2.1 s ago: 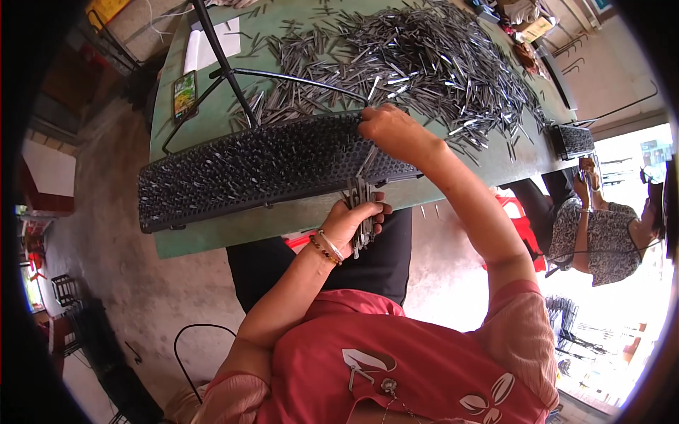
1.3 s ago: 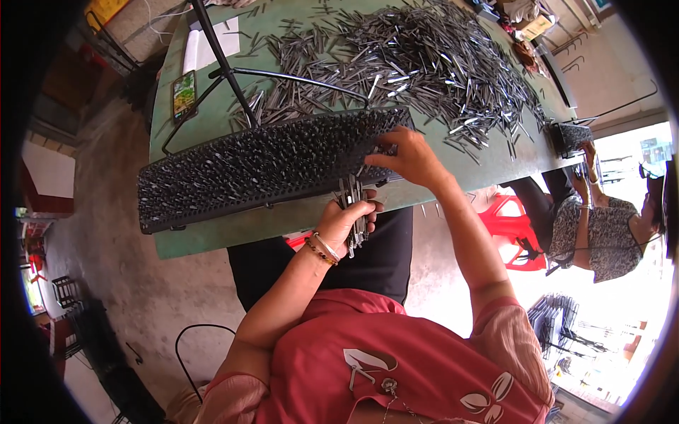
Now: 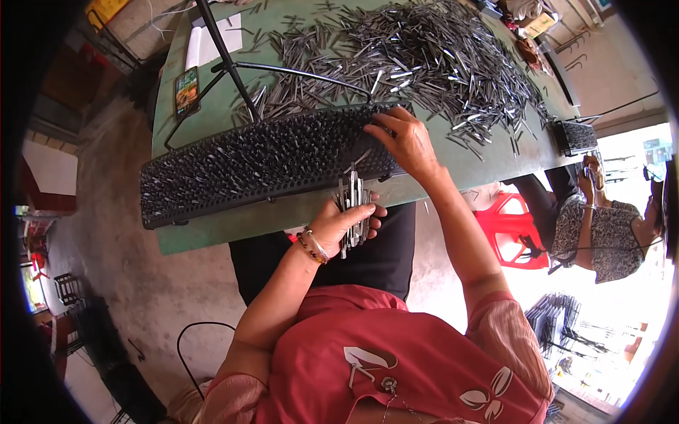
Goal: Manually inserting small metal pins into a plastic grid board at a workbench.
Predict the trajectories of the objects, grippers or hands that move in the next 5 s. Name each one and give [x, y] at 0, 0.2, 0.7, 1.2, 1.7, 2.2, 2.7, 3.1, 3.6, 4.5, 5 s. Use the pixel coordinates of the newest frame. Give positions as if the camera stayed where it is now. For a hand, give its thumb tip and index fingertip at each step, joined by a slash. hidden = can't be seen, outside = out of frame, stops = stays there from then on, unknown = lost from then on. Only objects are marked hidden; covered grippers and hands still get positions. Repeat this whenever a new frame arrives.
bundle of metal pins: [353, 211] [346, 214] [357, 209] [359, 206] [359, 205] [368, 199] [368, 200] [367, 203] [373, 199] stops
left hand: [370, 207]/[375, 198] [361, 213]/[366, 204] [373, 205]/[381, 198] [375, 198]/[380, 190] [377, 199]/[381, 186] [387, 197]/[392, 185] [383, 191]/[387, 187] [382, 196]/[386, 185] [389, 197]/[393, 184] [387, 194]/[391, 191] [391, 195]/[393, 191]
right hand: [374, 129]/[378, 118] [368, 159]/[367, 140] [381, 143]/[386, 122] [367, 133]/[366, 118] [368, 133]/[365, 123] [400, 122]/[397, 123] [392, 120]/[393, 112] [391, 124]/[389, 115] [392, 140]/[390, 134] [394, 136]/[396, 134] [419, 110]/[417, 113]

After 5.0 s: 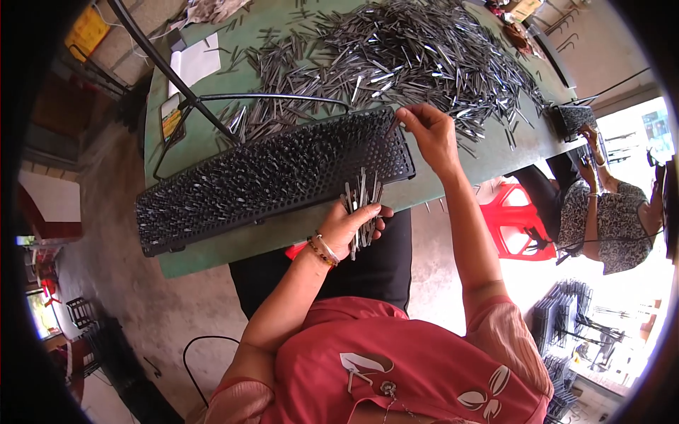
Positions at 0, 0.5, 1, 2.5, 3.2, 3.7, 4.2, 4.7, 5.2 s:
left hand: [377, 208]/[379, 202] [378, 212]/[380, 207] [377, 212]/[381, 205] [377, 210]/[381, 206] [377, 205]/[384, 196] [373, 199]/[380, 198] [375, 202]/[383, 196] [376, 203]/[383, 196] [385, 203]/[393, 194]
right hand: [398, 115]/[398, 117] [393, 111]/[395, 105] [391, 116]/[392, 109] [382, 127]/[388, 123] [386, 144]/[385, 148] [383, 124]/[385, 115] [383, 128]/[383, 121] [383, 132]/[383, 124] [390, 143]/[386, 147]

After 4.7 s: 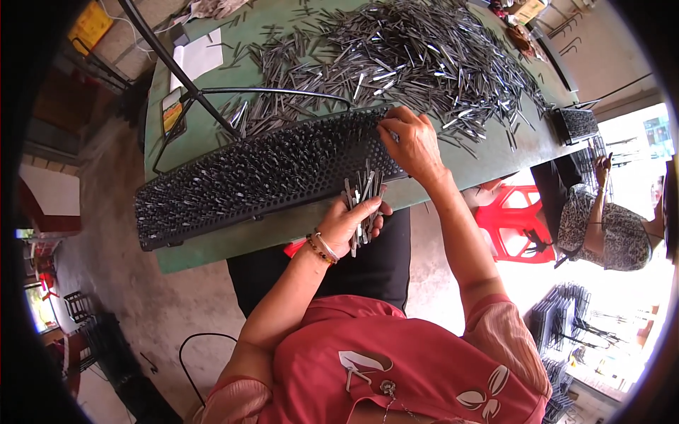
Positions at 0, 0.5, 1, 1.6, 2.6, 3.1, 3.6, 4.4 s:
right hand: [385, 129]/[386, 122] [393, 140]/[388, 144] [402, 111]/[406, 102] [391, 159]/[390, 158] [389, 120]/[390, 113] [389, 139]/[391, 134] [413, 111]/[413, 109] [392, 126]/[393, 118]

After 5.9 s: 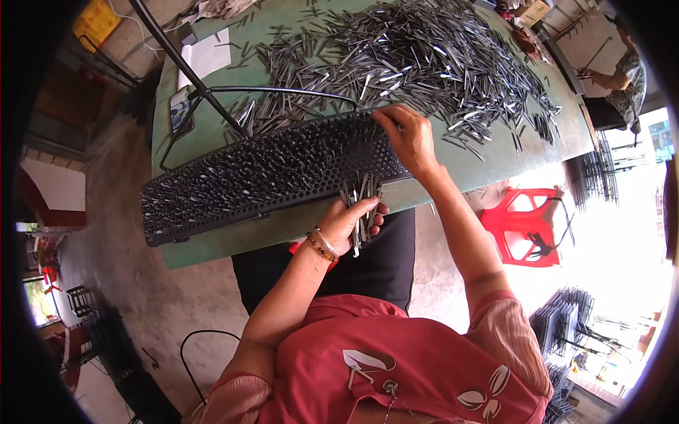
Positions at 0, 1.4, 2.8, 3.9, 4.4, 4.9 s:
right hand: [379, 117]/[381, 112] [365, 152]/[367, 144] [370, 128]/[376, 123] [374, 136]/[375, 126] [384, 153]/[382, 158] [391, 119]/[391, 111]

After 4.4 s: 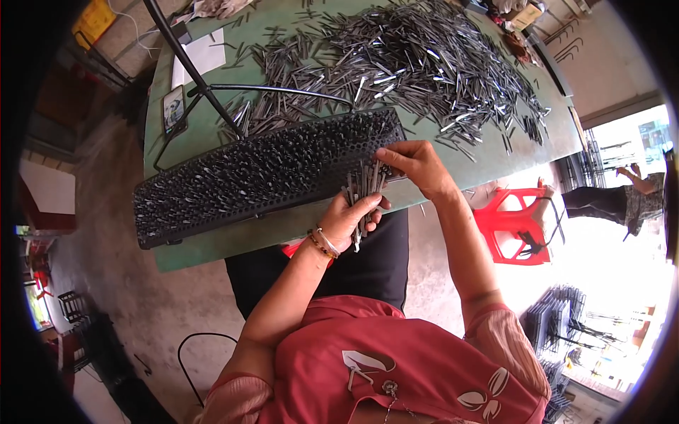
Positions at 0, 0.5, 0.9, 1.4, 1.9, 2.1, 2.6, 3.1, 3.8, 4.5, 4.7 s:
left hand: [378, 196]/[384, 189] [373, 196]/[379, 194] [373, 199]/[378, 196] [375, 198]/[378, 194] [377, 199]/[381, 196] [375, 201]/[380, 197] [375, 199]/[380, 194] [376, 196]/[380, 190] [367, 177]/[380, 190] [371, 179]/[382, 191] [368, 171]/[386, 187]
right hand: [381, 154]/[378, 159] [387, 120]/[387, 112] [381, 127]/[382, 118] [378, 137]/[378, 125] [397, 120]/[399, 116] [393, 118]/[395, 113] [382, 130]/[382, 123] [375, 154]/[379, 151] [405, 114]/[406, 111] stops

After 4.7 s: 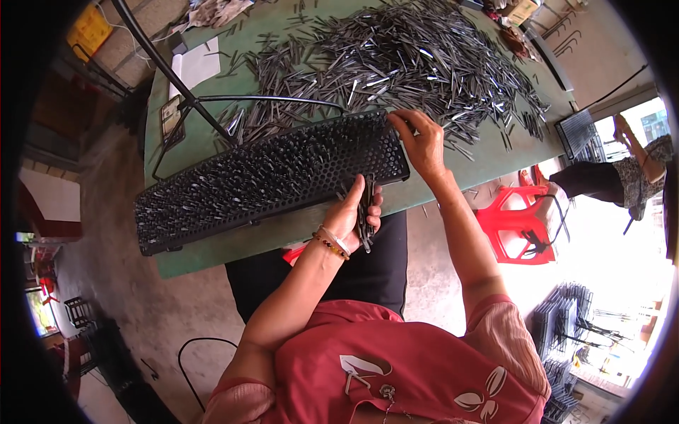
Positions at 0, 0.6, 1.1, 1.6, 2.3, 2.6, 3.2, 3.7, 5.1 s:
bundle of metal pins: [365, 212] [368, 220] [343, 230] [340, 223] [339, 218] [338, 217] [342, 212] stops
left hand: [360, 175]/[379, 190] [374, 189]/[379, 201] [353, 210]/[359, 219] [351, 204]/[357, 210] [354, 205]/[358, 204] [352, 204]/[358, 203] [355, 198]/[363, 195] [360, 201]/[367, 197] [355, 205]/[365, 200]
right hand: [396, 119]/[396, 114] [388, 128]/[388, 121] [373, 167]/[373, 146] [374, 165]/[369, 155] [357, 139]/[355, 132] [353, 144]/[348, 138] [352, 174]/[352, 173] [364, 125]/[361, 118] [361, 142]/[358, 131]

